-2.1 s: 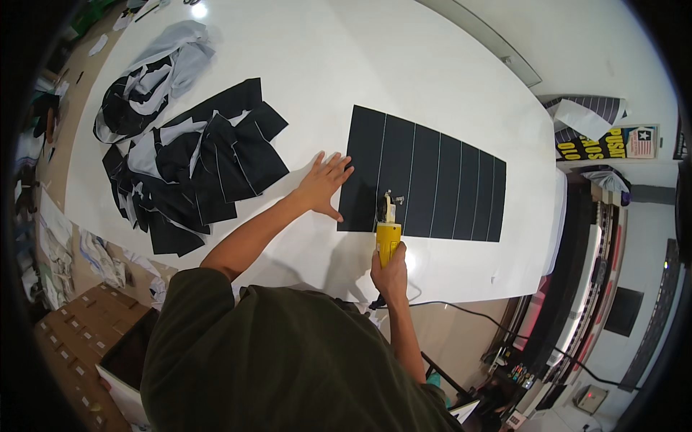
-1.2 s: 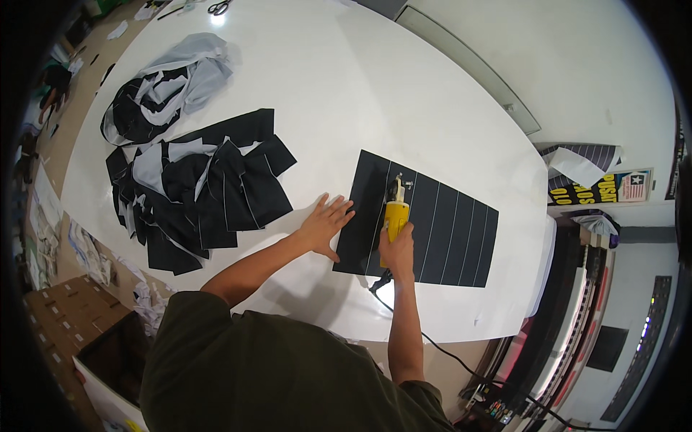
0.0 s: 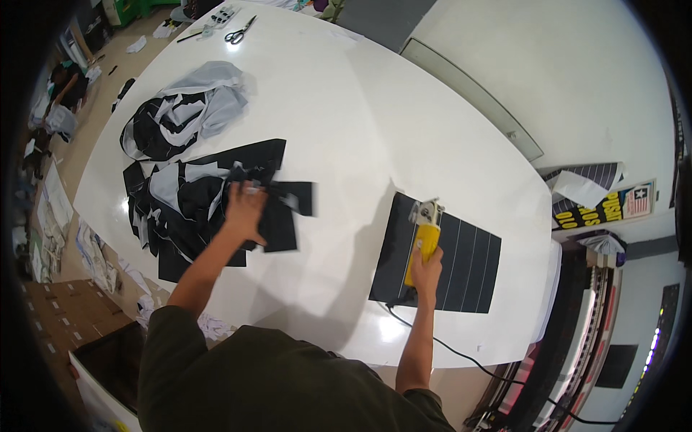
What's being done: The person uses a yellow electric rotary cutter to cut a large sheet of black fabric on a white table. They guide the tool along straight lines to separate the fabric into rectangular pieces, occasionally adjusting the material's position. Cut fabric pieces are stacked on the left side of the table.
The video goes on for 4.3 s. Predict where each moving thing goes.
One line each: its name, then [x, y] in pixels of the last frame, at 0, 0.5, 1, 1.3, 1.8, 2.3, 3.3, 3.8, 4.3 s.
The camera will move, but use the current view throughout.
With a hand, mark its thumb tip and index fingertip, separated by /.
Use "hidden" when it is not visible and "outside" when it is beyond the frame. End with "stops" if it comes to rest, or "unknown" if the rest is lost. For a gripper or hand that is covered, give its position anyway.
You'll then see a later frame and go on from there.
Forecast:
yellow electric rotary cutter: [427, 237] [404, 334] [371, 340] [376, 334] [379, 324] [388, 296] [403, 235] [407, 218] [425, 234]
left hand: [261, 243]/[262, 195] [377, 287]/[392, 247] [339, 284]/[356, 237] unknown
right hand: [416, 248]/[430, 248] [391, 347]/[412, 342] [359, 356]/[382, 347] [363, 348]/[383, 340] [367, 339]/[386, 332] [376, 311]/[394, 306] [393, 250]/[409, 249] [397, 231]/[414, 231] [416, 245]/[431, 244]

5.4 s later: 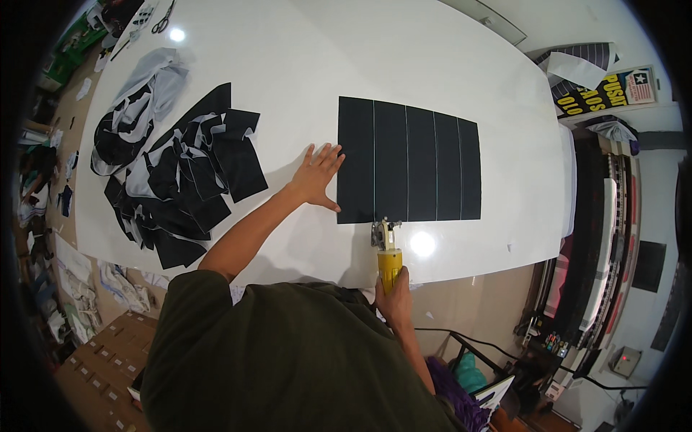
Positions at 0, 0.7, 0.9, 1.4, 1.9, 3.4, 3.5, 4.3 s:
yellow electric rotary cutter: [389, 261] [390, 236] [391, 221] [393, 183] [393, 148] [433, 229] [430, 237] [393, 262]
right hand: [379, 280]/[401, 268] [381, 256]/[400, 245] [383, 241]/[402, 231] [384, 202]/[403, 195] [385, 167]/[404, 161] [421, 245]/[441, 239] [418, 253]/[439, 246] [384, 280]/[405, 268]

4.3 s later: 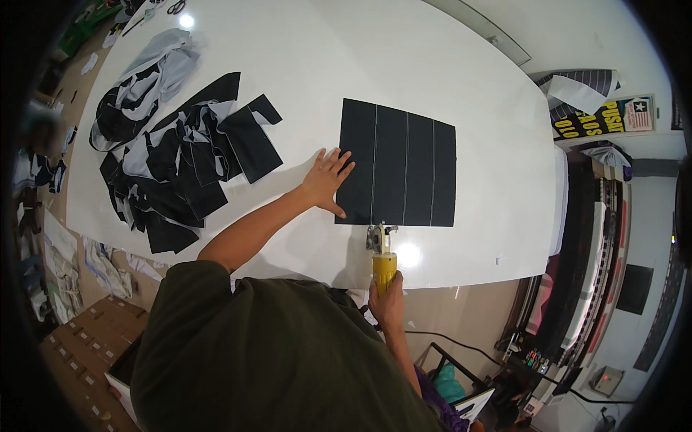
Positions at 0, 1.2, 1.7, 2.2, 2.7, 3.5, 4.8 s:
yellow electric rotary cutter: [384, 265] [387, 210] [390, 176] [392, 146] [394, 124] [417, 243] [385, 247]
left hand: [341, 216]/[351, 163] [340, 217]/[351, 164] [341, 218]/[351, 165] [342, 219]/[351, 166] [342, 219]/[351, 167] [381, 205]/[384, 164] unknown
right hand: [374, 282]/[395, 272] [379, 229]/[397, 221] [381, 195]/[399, 189] [383, 163]/[401, 159] [384, 139]/[402, 138] [406, 259]/[426, 252] [374, 262]/[391, 258]

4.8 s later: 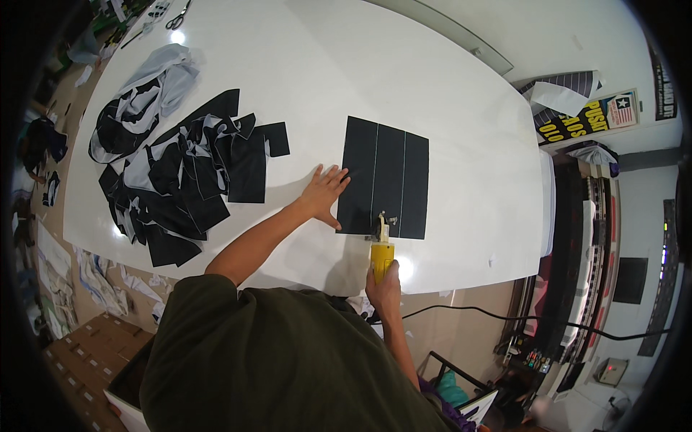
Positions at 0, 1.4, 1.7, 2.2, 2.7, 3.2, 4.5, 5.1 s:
yellow electric rotary cutter: [382, 254] [391, 167] [391, 153] [394, 138] [424, 207] [395, 283] [393, 235] [401, 198]
right hand: [372, 269]/[389, 264] [382, 182]/[399, 179] [383, 168]/[400, 166] [384, 151]/[401, 150] [415, 217]/[430, 217] [385, 299]/[405, 290] [383, 250]/[399, 248] [391, 212]/[406, 212]

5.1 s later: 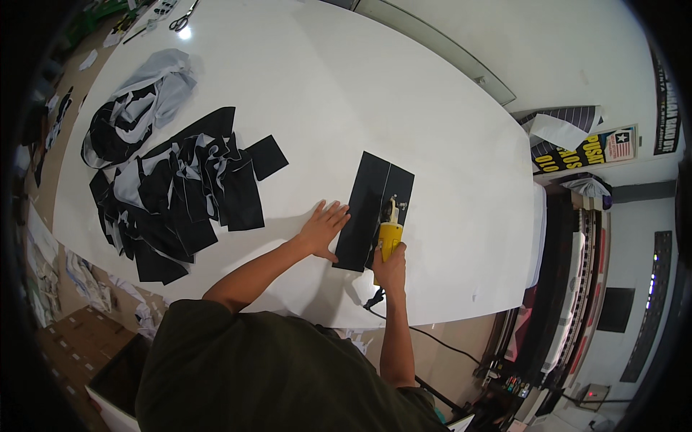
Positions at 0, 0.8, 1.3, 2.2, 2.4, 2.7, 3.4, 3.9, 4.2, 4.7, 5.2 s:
yellow electric rotary cutter: [390, 234] [399, 195] [404, 181] [423, 268] [423, 265] [436, 265] hidden hidden hidden [451, 271] [451, 271]
black fabric sheet with white lines: [373, 211] [373, 211] [373, 211] [162, 193] hidden hidden hidden hidden hidden hidden hidden
long black and grey fabric sheet: [137, 109] [137, 109] [137, 109] [137, 109] [137, 109] [134, 113] [143, 107] [305, 90] [462, 48] [449, 164] [308, 172]
right hand: [379, 247]/[394, 248] [390, 209]/[406, 209] [394, 190]/[411, 193] [423, 266]/[423, 272] [417, 265]/[420, 268] [423, 254]/[440, 256] [437, 223]/[450, 217] [414, 9]/outside unknown

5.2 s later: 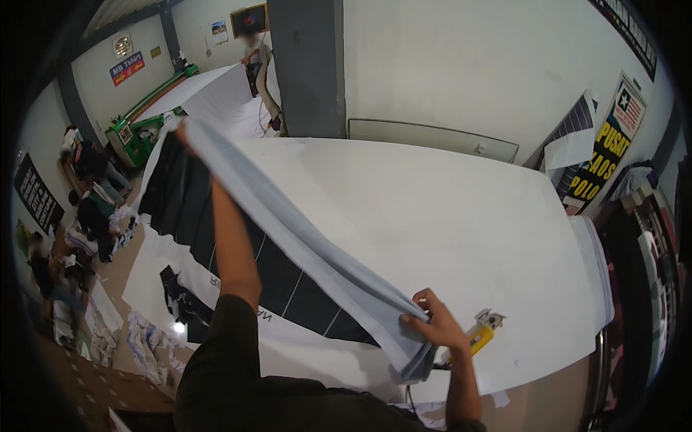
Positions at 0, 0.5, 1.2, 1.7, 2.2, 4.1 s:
long black and grey fabric sheet: [292, 265] [408, 234] [448, 234] [447, 238] [439, 255] [399, 166]
left hand: [190, 129]/[181, 125] [392, 222]/[393, 206] [406, 324]/[403, 315] [419, 338]/[423, 333] [406, 345]/[411, 331] [342, 102]/[337, 97]
right hand: [405, 313]/[412, 303] [435, 316]/[439, 315] [414, 329]/[420, 321] [432, 323]/[430, 325] [446, 334]/[439, 333] [489, 122]/[490, 116]

